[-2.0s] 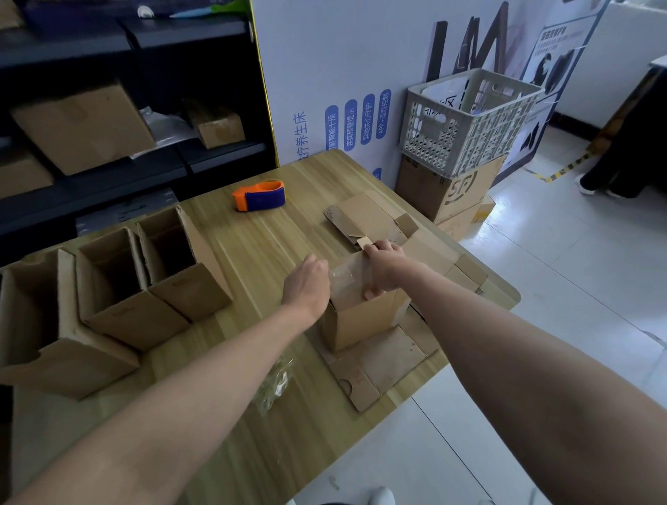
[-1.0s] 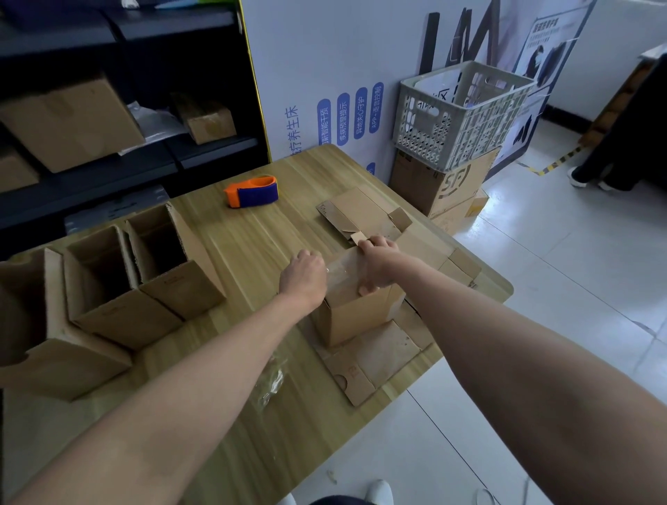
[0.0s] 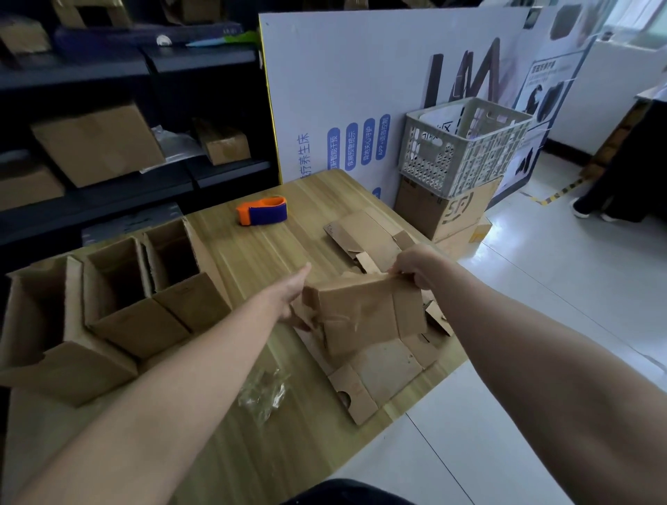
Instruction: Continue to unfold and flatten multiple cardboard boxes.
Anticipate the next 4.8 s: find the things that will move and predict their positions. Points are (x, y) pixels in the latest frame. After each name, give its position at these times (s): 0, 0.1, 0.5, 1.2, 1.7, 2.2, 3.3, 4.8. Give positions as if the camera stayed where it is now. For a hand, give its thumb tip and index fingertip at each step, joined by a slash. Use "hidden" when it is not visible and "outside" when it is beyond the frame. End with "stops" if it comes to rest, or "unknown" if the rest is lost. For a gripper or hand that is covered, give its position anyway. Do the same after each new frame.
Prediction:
small brown cardboard box: (365, 314) (373, 317) (358, 305) (355, 303) (357, 304) (353, 303) (352, 305) (330, 304)
left hand: (315, 264)/(312, 291) (332, 256)/(317, 263) (341, 291)/(341, 269) (330, 271)/(325, 268) (326, 268)/(324, 270) (337, 280)/(335, 259) (330, 276)/(329, 279) (328, 253)/(330, 244)
right hand: (389, 273)/(392, 267) (390, 272)/(392, 266) (357, 261)/(376, 252) (361, 296)/(362, 255) (363, 295)/(365, 256) (363, 295)/(364, 256) (365, 297)/(368, 260) (356, 300)/(373, 233)

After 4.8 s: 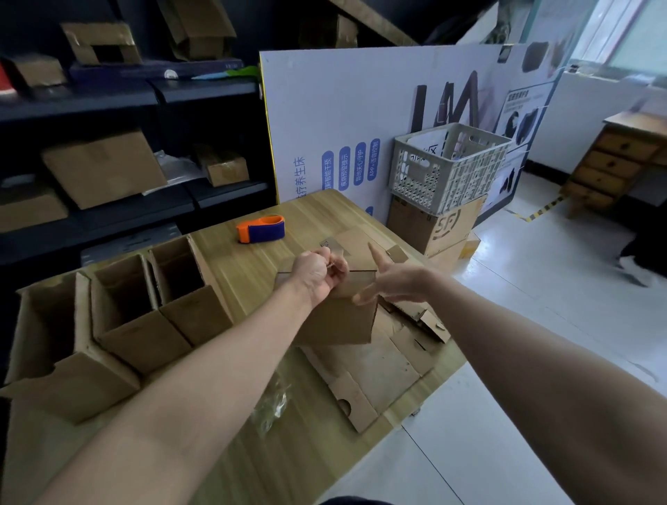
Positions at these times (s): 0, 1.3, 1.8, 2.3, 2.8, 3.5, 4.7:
small brown cardboard box: (331, 310) (329, 341) (347, 329) (351, 332) (351, 335) stops
strip of clear tape: hidden hidden (309, 294) (315, 296) (313, 301) (246, 335) (256, 393)
left hand: (328, 262)/(330, 254) (335, 279)/(337, 290) (299, 290)/(289, 300) (301, 298)/(301, 285) (306, 302)/(308, 306) (236, 334)/(241, 332) (240, 379)/(247, 378)
right hand: (355, 305)/(369, 244) (341, 342)/(343, 285) (368, 337)/(367, 284) (344, 340)/(352, 282) (342, 346)/(349, 285) (349, 344)/(354, 288) (350, 346)/(355, 289)

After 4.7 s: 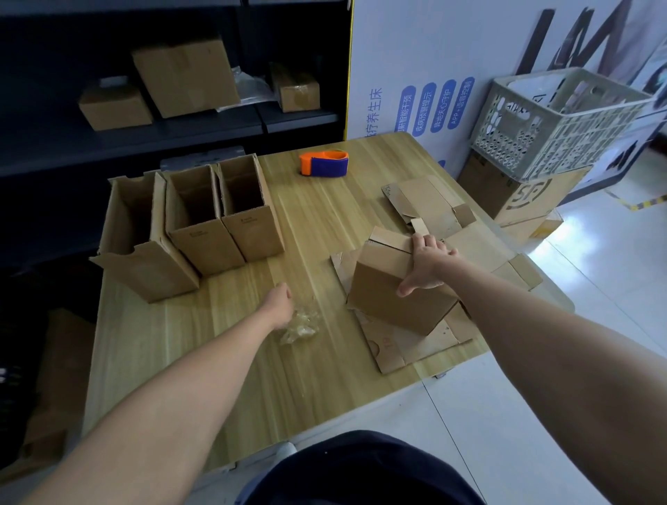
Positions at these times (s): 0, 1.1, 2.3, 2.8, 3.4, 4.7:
small brown cardboard box: (398, 285) (407, 273) (404, 259) (403, 225) (412, 208) (349, 188)
left hand: (283, 300)/(290, 300) (372, 249)/(367, 215) (358, 201)/(362, 220) (343, 176)/(343, 200) (371, 238)/(368, 234) (328, 201)/(307, 199)
right hand: (395, 293)/(412, 239) (444, 224)/(448, 241) (434, 238)/(451, 235) (466, 229)/(443, 217) (466, 206)/(491, 213) (385, 194)/(398, 179)

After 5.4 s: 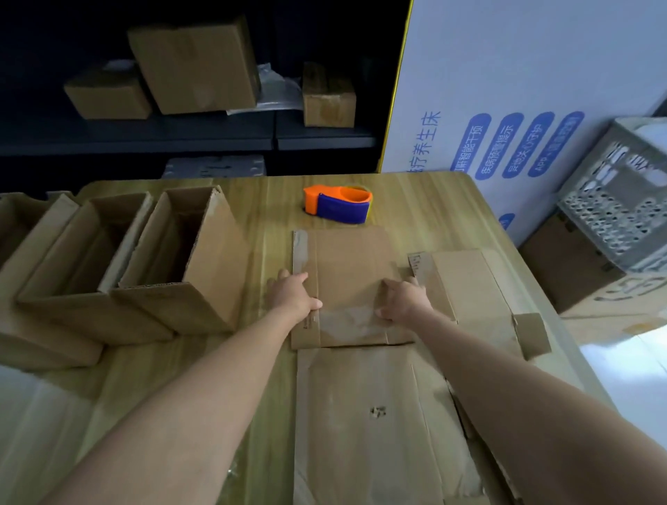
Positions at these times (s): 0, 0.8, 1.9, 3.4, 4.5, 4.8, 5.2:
small brown cardboard box: (347, 286) (286, 332) stops
small brown cardboard box: (188, 260) (172, 253) (319, 318) (416, 484) (416, 485) (417, 482) (416, 491)
left hand: (320, 302)/(303, 271) (220, 241)/(228, 211) (239, 312)/(245, 267) (377, 436)/(366, 418) (373, 401)/(372, 396) (371, 396)/(379, 377) (380, 419)/(396, 419)
right hand: (377, 309)/(385, 286) (245, 283)/(260, 236) (408, 261)/(400, 277) outside/(471, 394) outside/(471, 400) outside/(471, 404) outside/(475, 402)

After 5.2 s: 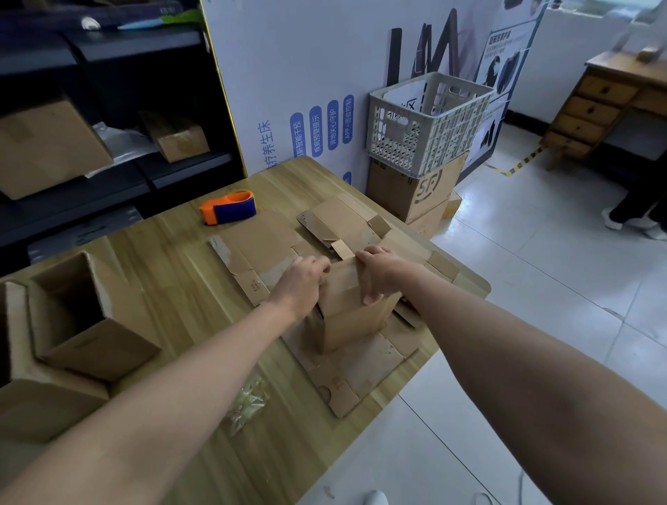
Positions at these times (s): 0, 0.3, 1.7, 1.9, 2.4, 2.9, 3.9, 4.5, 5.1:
small brown cardboard box: (352, 304) (353, 303) (353, 295) (339, 291) (335, 303) (346, 312) (331, 312) stops
strip of clear tape: hidden hidden (308, 286) (319, 256) (311, 267) (343, 280) (302, 265) (199, 288) (251, 385)
left hand: (318, 271)/(325, 269) (321, 271)/(322, 269) (289, 293)/(282, 272) (302, 259)/(295, 244) (290, 277)/(288, 264) (336, 273)/(332, 280) (298, 265)/(297, 266) (190, 282)/(193, 279) (245, 389)/(247, 368)
right hand: (363, 301)/(356, 251) (363, 300)/(354, 251) (359, 306)/(351, 243) (325, 303)/(322, 215) (345, 314)/(360, 254) (347, 325)/(360, 269) (343, 332)/(349, 274) stops

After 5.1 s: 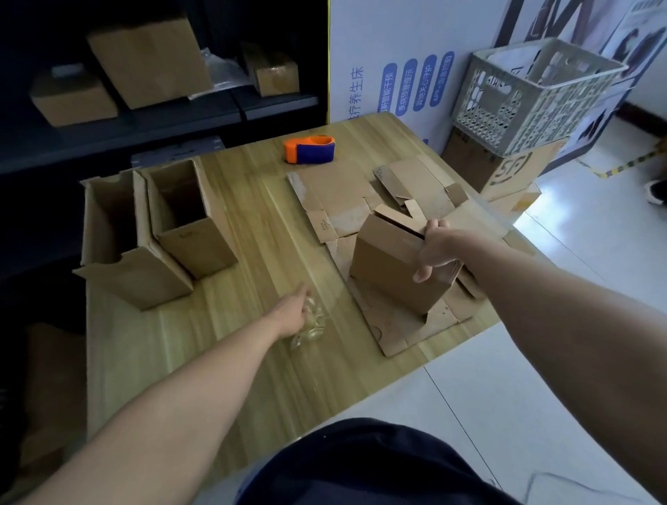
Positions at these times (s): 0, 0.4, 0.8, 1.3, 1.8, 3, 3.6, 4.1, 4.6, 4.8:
small brown cardboard box: (401, 260) (402, 261) (401, 261) (409, 263) (402, 233) (368, 199) (378, 188) (361, 207) (338, 182) (337, 177)
strip of clear tape: (312, 309) (297, 299) hidden hidden hidden hidden hidden hidden hidden hidden
left hand: (307, 311)/(310, 295) (293, 291)/(286, 282) (303, 264)/(295, 260) (390, 210)/(381, 223) (388, 217)/(363, 207) (316, 174)/(314, 171) (338, 210)/(333, 216) (320, 209)/(279, 210) (310, 197)/(288, 198) (317, 196)/(290, 195)
right hand: (412, 279)/(427, 228) (413, 280)/(429, 228) (412, 281)/(428, 228) (428, 238)/(434, 236) (416, 195)/(422, 204) (408, 195)/(418, 190) (441, 182)/(434, 180) unknown

